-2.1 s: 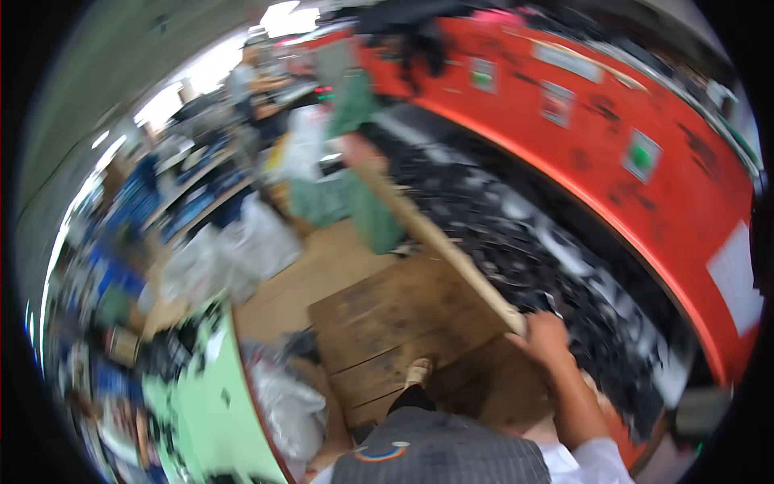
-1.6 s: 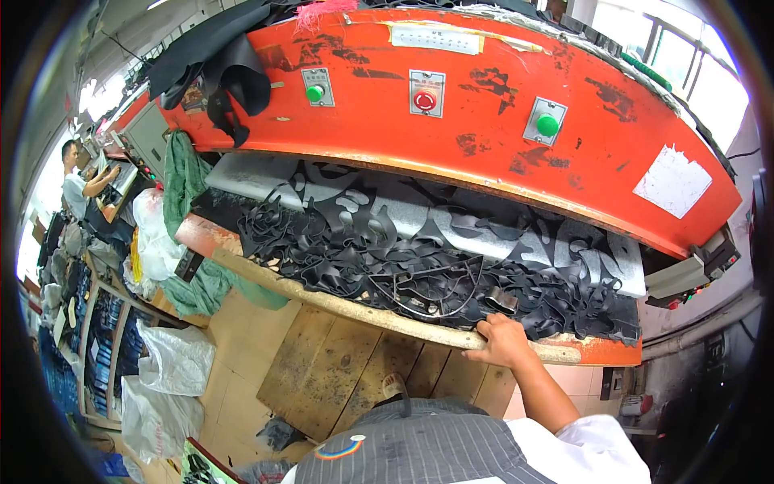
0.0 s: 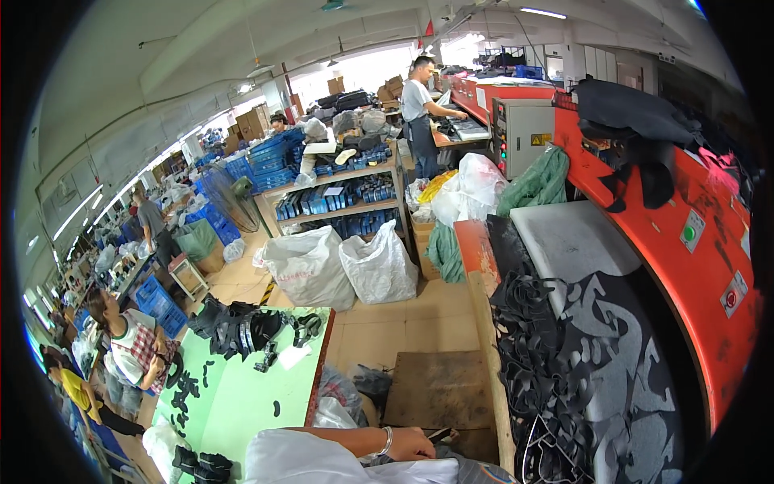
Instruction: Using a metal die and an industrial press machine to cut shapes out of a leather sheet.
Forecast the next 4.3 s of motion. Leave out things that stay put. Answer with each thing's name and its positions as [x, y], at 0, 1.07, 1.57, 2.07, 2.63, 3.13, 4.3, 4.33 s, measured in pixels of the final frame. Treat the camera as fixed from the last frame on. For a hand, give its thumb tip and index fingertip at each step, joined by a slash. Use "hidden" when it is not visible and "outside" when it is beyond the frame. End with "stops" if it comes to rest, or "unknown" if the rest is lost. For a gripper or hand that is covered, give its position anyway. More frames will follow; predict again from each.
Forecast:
black leather sheet: [629, 369] [624, 362] [632, 373] [627, 381] [626, 378] [624, 385] [612, 380] [612, 380]
left hand: [429, 463]/[429, 460] [568, 284]/[558, 286] [583, 263]/[581, 253] [587, 244]/[577, 235] [588, 243]/[580, 242] [561, 239]/[551, 238] [538, 315]/[556, 307] [534, 314]/[552, 307]

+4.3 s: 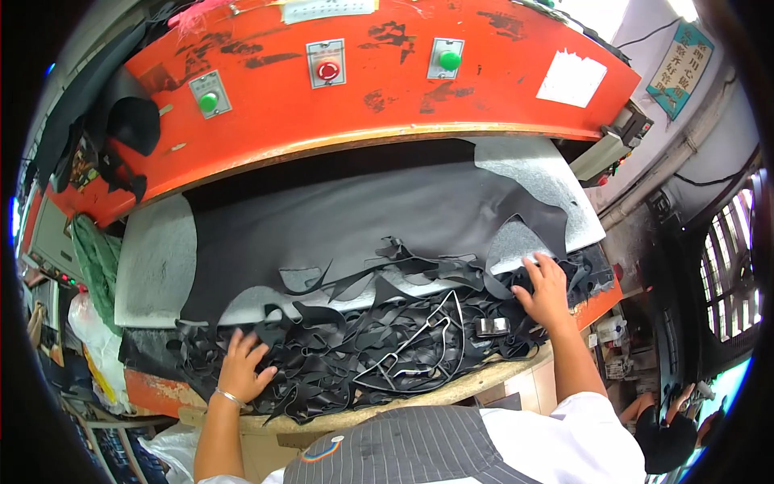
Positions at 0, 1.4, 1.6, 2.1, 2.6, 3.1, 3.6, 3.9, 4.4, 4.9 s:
curved metal cutting die: [420, 351] [422, 368] [415, 373] [356, 378] [248, 334] [253, 312] [199, 267] [192, 265] [200, 266] [190, 267]
black leather sheet: [365, 226] [365, 226] [365, 226] [365, 226] [365, 226] [326, 235] [248, 230] stops
pile of black leather scraps: [377, 348] [288, 375] stops
left hand: [271, 374]/[263, 344] [302, 425]/[300, 390] [252, 335]/[245, 308] [216, 328]/[208, 300] [181, 234]/[191, 237] [207, 208]/[204, 214] [188, 291]/[187, 275] [179, 320]/[175, 306] [185, 317]/[182, 312] [186, 317]/[184, 314]
right hand: [512, 294]/[523, 263] [450, 409]/[434, 378] [440, 410]/[435, 379] [362, 421]/[389, 374] [256, 381]/[249, 344] [268, 354]/[252, 320] [223, 294]/[205, 274] [219, 286]/[200, 270] [227, 284]/[208, 269] [231, 290]/[229, 256]

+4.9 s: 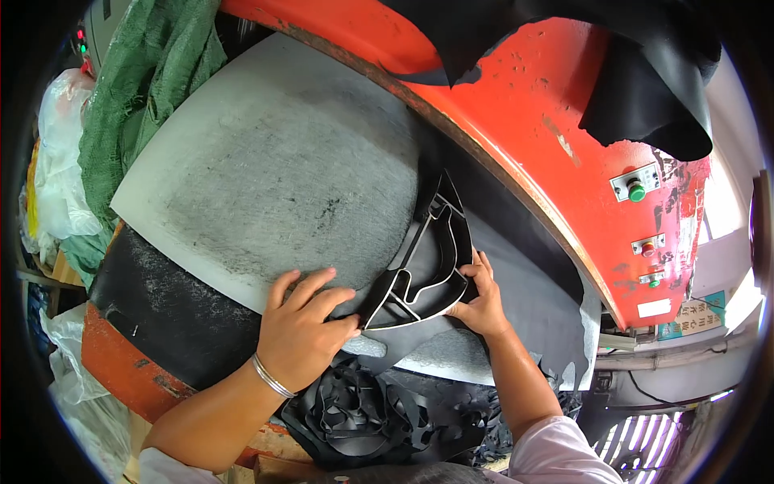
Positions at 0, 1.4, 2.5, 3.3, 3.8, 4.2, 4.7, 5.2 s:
curved metal cutting die: [426, 260] [595, 276] [595, 276] [595, 276] [595, 276] [595, 276] [595, 276] [540, 194]
sliding press table with white cutting board: [399, 339] [399, 339] [399, 339] [399, 339] [493, 305] [463, 297] [443, 279] [443, 279]
left hand: [353, 333]/[353, 327] [571, 305]/[570, 292] [638, 309]/[626, 311] [604, 321]/[585, 316] [504, 368]/[490, 366] [476, 380]/[456, 380] [473, 393]/[459, 389] [439, 249]/[430, 177]
right hand: [434, 313]/[459, 270] [636, 303]/[641, 301] unknown

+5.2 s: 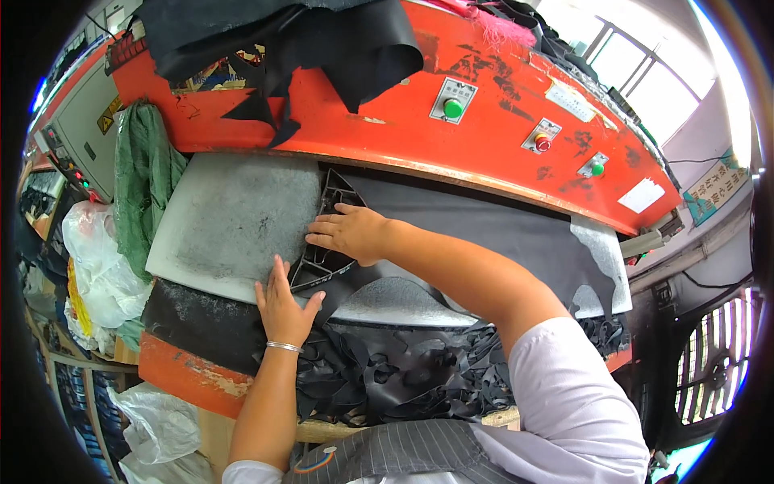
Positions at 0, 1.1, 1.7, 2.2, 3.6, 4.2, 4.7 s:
curved metal cutting die: [329, 236] [325, 228] [403, 221] [407, 223] [450, 212] [433, 245] [438, 240]
left hand: [319, 297]/[274, 255] [323, 295]/[297, 264] [318, 293]/[294, 264] [315, 290]/[292, 261] [354, 273]/[354, 248] [357, 267]/[356, 246] [360, 261]/[359, 239]
right hand: [355, 254]/[309, 240] [371, 254]/[328, 216] [394, 241]/[420, 208] [389, 246]/[408, 205] [474, 185]/[475, 180] [454, 239]/[456, 239] [471, 288]/[484, 253]

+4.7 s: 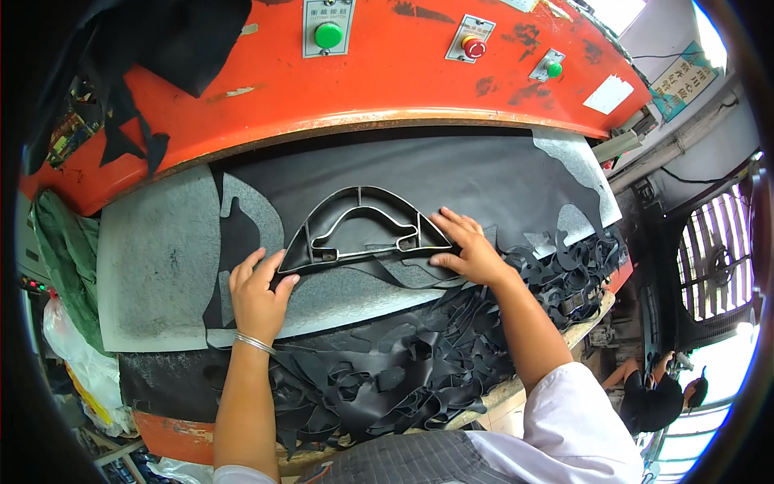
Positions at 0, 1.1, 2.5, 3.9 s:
curved metal cutting die: [363, 232] [378, 233] [344, 208] [337, 214]
left hand: [288, 280]/[277, 255] [304, 273]/[289, 246] [276, 297]/[265, 297] [278, 301]/[270, 292]
right hand: [434, 262]/[437, 214] [496, 316]/[506, 295] [407, 204]/[408, 197] [501, 238]/[506, 224]

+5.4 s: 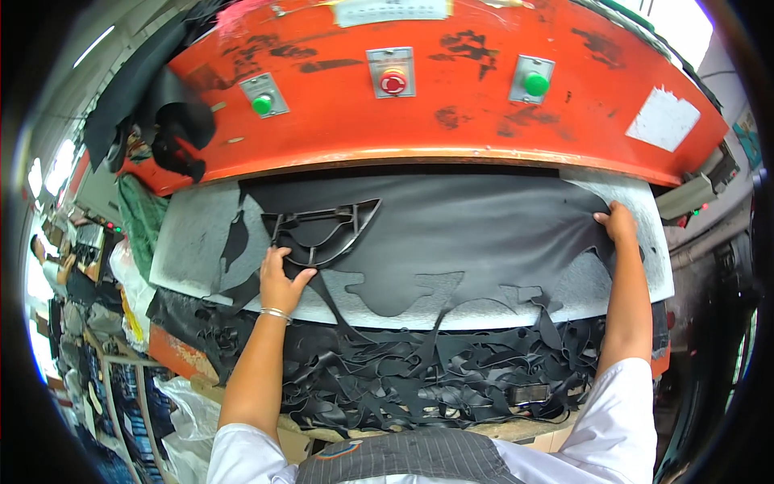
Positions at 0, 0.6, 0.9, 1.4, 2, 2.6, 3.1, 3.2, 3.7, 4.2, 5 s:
curved metal cutting die: [319, 232] [325, 238] [327, 233] [332, 238] [347, 254] [348, 257] [344, 261] [342, 260] [354, 255] [348, 248] [321, 226]
left hand: [312, 272]/[286, 251] [302, 287]/[277, 247] [298, 287]/[280, 262] [281, 286]/[272, 267] [278, 270]/[274, 253] [284, 276]/[275, 258] [283, 281]/[277, 262] [281, 282]/[275, 265] [268, 274]/[276, 257] stops
right hand: [595, 218]/[606, 211] [442, 235]/[437, 211] [291, 255]/[277, 252] [290, 210]/[294, 207] [378, 249]/[386, 251] [375, 248]/[385, 247] [353, 233]/[355, 224] [348, 231]/[350, 219] [300, 263]/[333, 264] [324, 291]/[326, 271] [328, 243]/[314, 239]

